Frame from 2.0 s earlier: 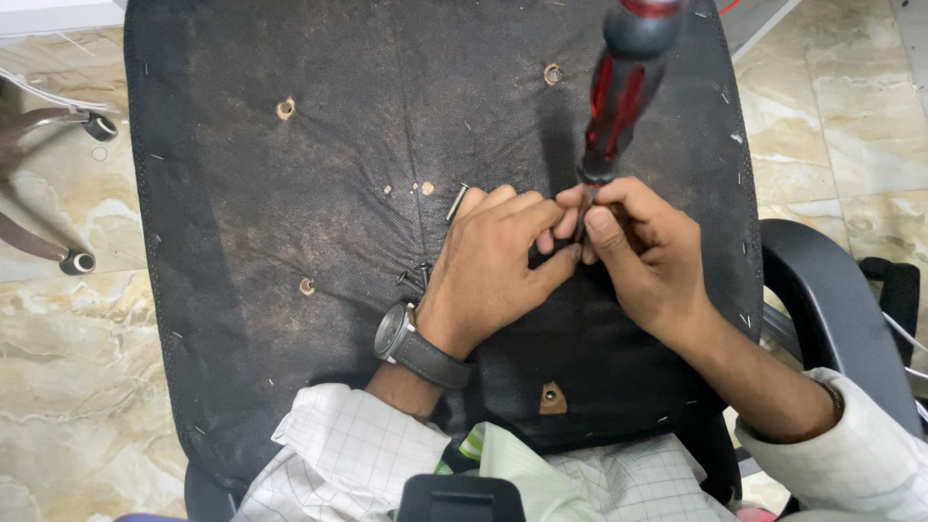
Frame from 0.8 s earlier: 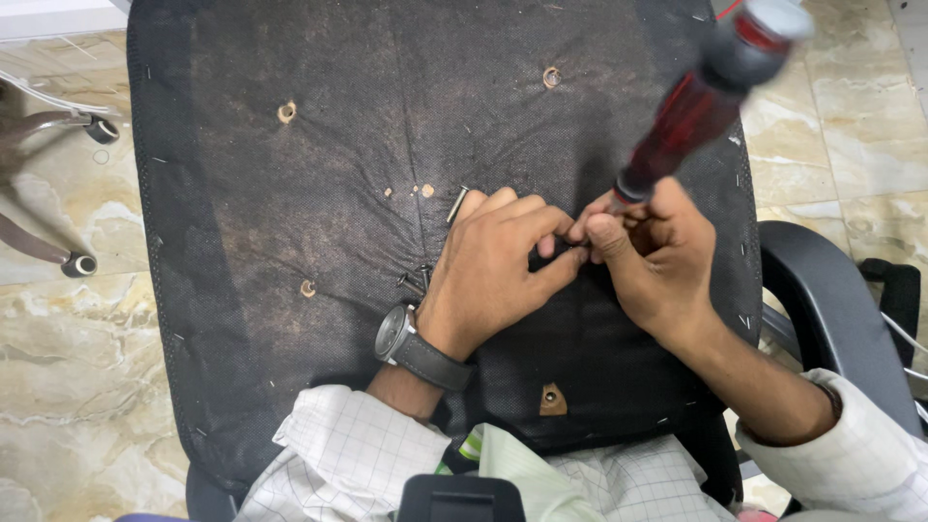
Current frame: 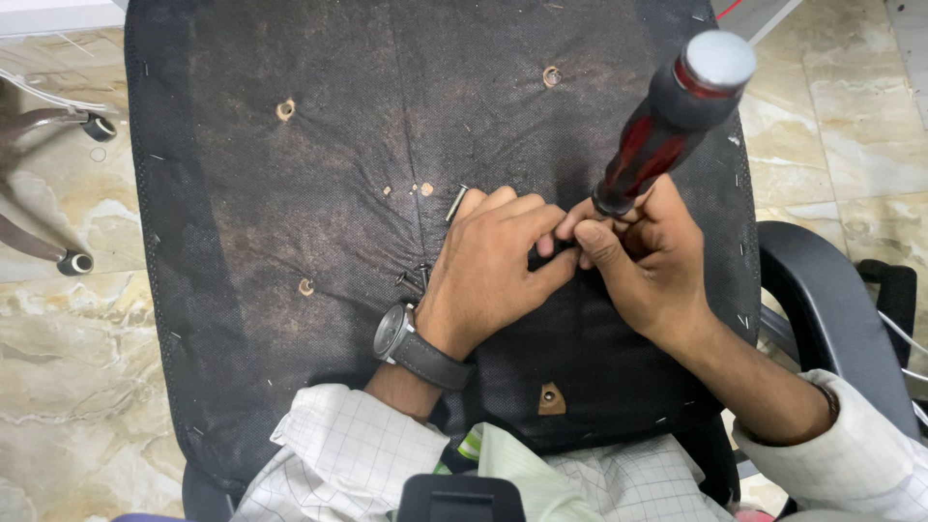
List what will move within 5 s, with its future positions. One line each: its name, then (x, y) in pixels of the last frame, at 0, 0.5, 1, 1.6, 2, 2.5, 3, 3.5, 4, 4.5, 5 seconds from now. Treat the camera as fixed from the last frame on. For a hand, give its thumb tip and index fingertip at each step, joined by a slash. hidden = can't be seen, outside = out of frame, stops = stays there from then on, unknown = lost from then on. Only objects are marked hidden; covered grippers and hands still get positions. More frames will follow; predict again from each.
red and black screwdriver: (650, 152) (662, 179) (663, 154) (678, 155) (684, 140) (640, 157) (651, 164) (680, 147) (655, 137) (656, 121) (638, 125)
right hand: (590, 223)/(599, 210) (580, 231)/(584, 223) (582, 226)/(592, 214) (586, 223)/(599, 207) (594, 219)/(593, 214) (588, 224)/(592, 218) (583, 227)/(582, 220) (587, 222)/(596, 211) (595, 218)/(587, 211) stops

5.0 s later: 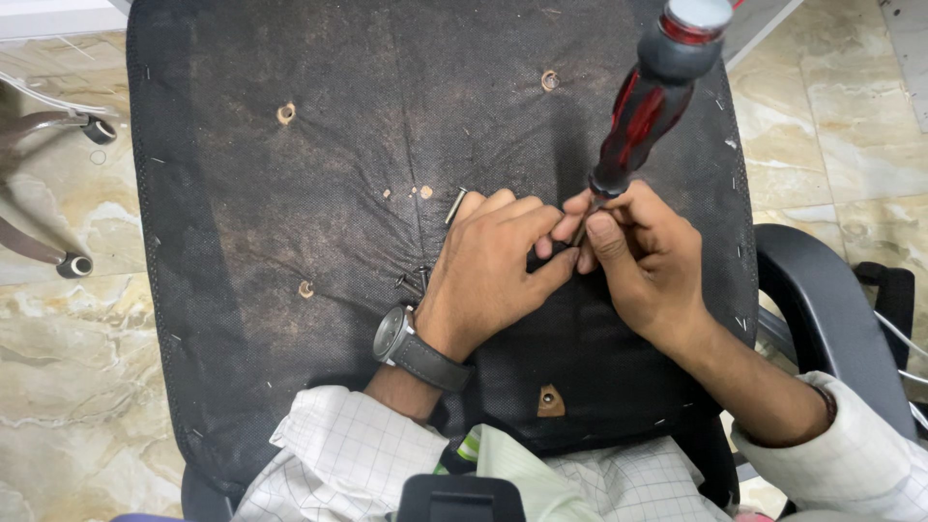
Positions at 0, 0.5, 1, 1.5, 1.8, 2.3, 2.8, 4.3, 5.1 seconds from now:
red and black screwdriver: (635, 128) (631, 132) (682, 131) (691, 132) (679, 160) (653, 168) (636, 156) (682, 142) (745, 174)
left hand: (573, 258)/(558, 244) (571, 259)/(553, 246) (574, 259)/(561, 246) (576, 260)/(564, 244) (577, 260)/(564, 244) (573, 259)/(559, 248) (573, 257)/(557, 245) (573, 263)/(563, 241) (453, 272)/(425, 218)
right hand: (593, 219)/(582, 208) (587, 224)/(577, 210) (589, 218)/(593, 206) (592, 215)/(600, 199) (590, 224)/(596, 212) (579, 231)/(584, 225) (571, 234)/(578, 212) (591, 221)/(607, 207) (611, 198)/(614, 189)

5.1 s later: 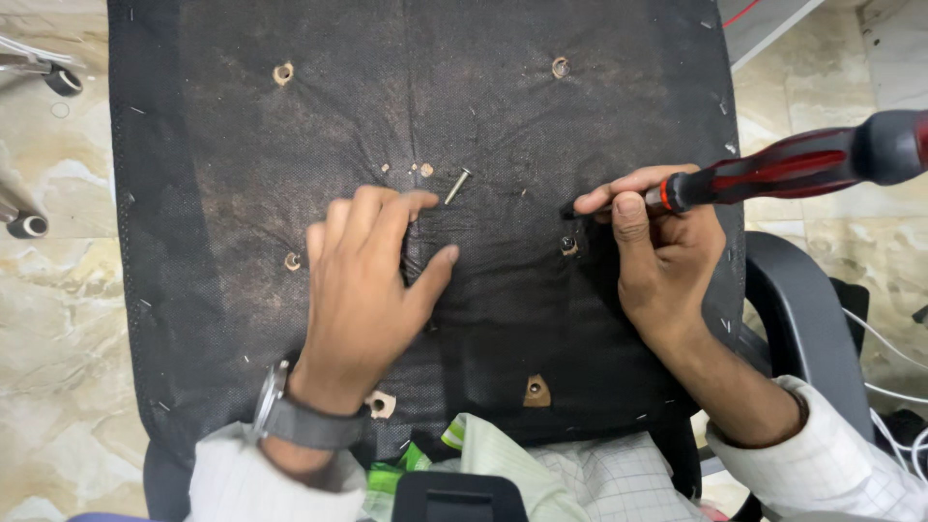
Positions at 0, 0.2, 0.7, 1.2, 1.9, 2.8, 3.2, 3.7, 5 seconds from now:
red and black screwdriver: (761, 174) (771, 173) (784, 174) (770, 185) (694, 171) (591, 83) (670, 41) (709, 19) (625, 77)
long silver screw: (457, 186) (457, 184) (528, 119) (515, 171) (514, 267) (516, 222) (515, 174) (534, 132) (546, 260)
left hand: (458, 256)/(433, 197) (474, 213)/(458, 174) (527, 117)/(523, 104) (511, 180)/(512, 176) (516, 273)/(514, 255) (525, 240)/(521, 225) (510, 181)/(508, 172) (526, 148)/(520, 142) (546, 274)/(533, 259)
right hand: (624, 190)/(627, 182) (637, 180)/(638, 174) (654, 184)/(655, 176) (638, 197)/(640, 190) (602, 227)/(591, 223) (619, 154)/(607, 168) (679, 84)/(664, 106) (712, 41)/(686, 60) (622, 153)/(606, 166)

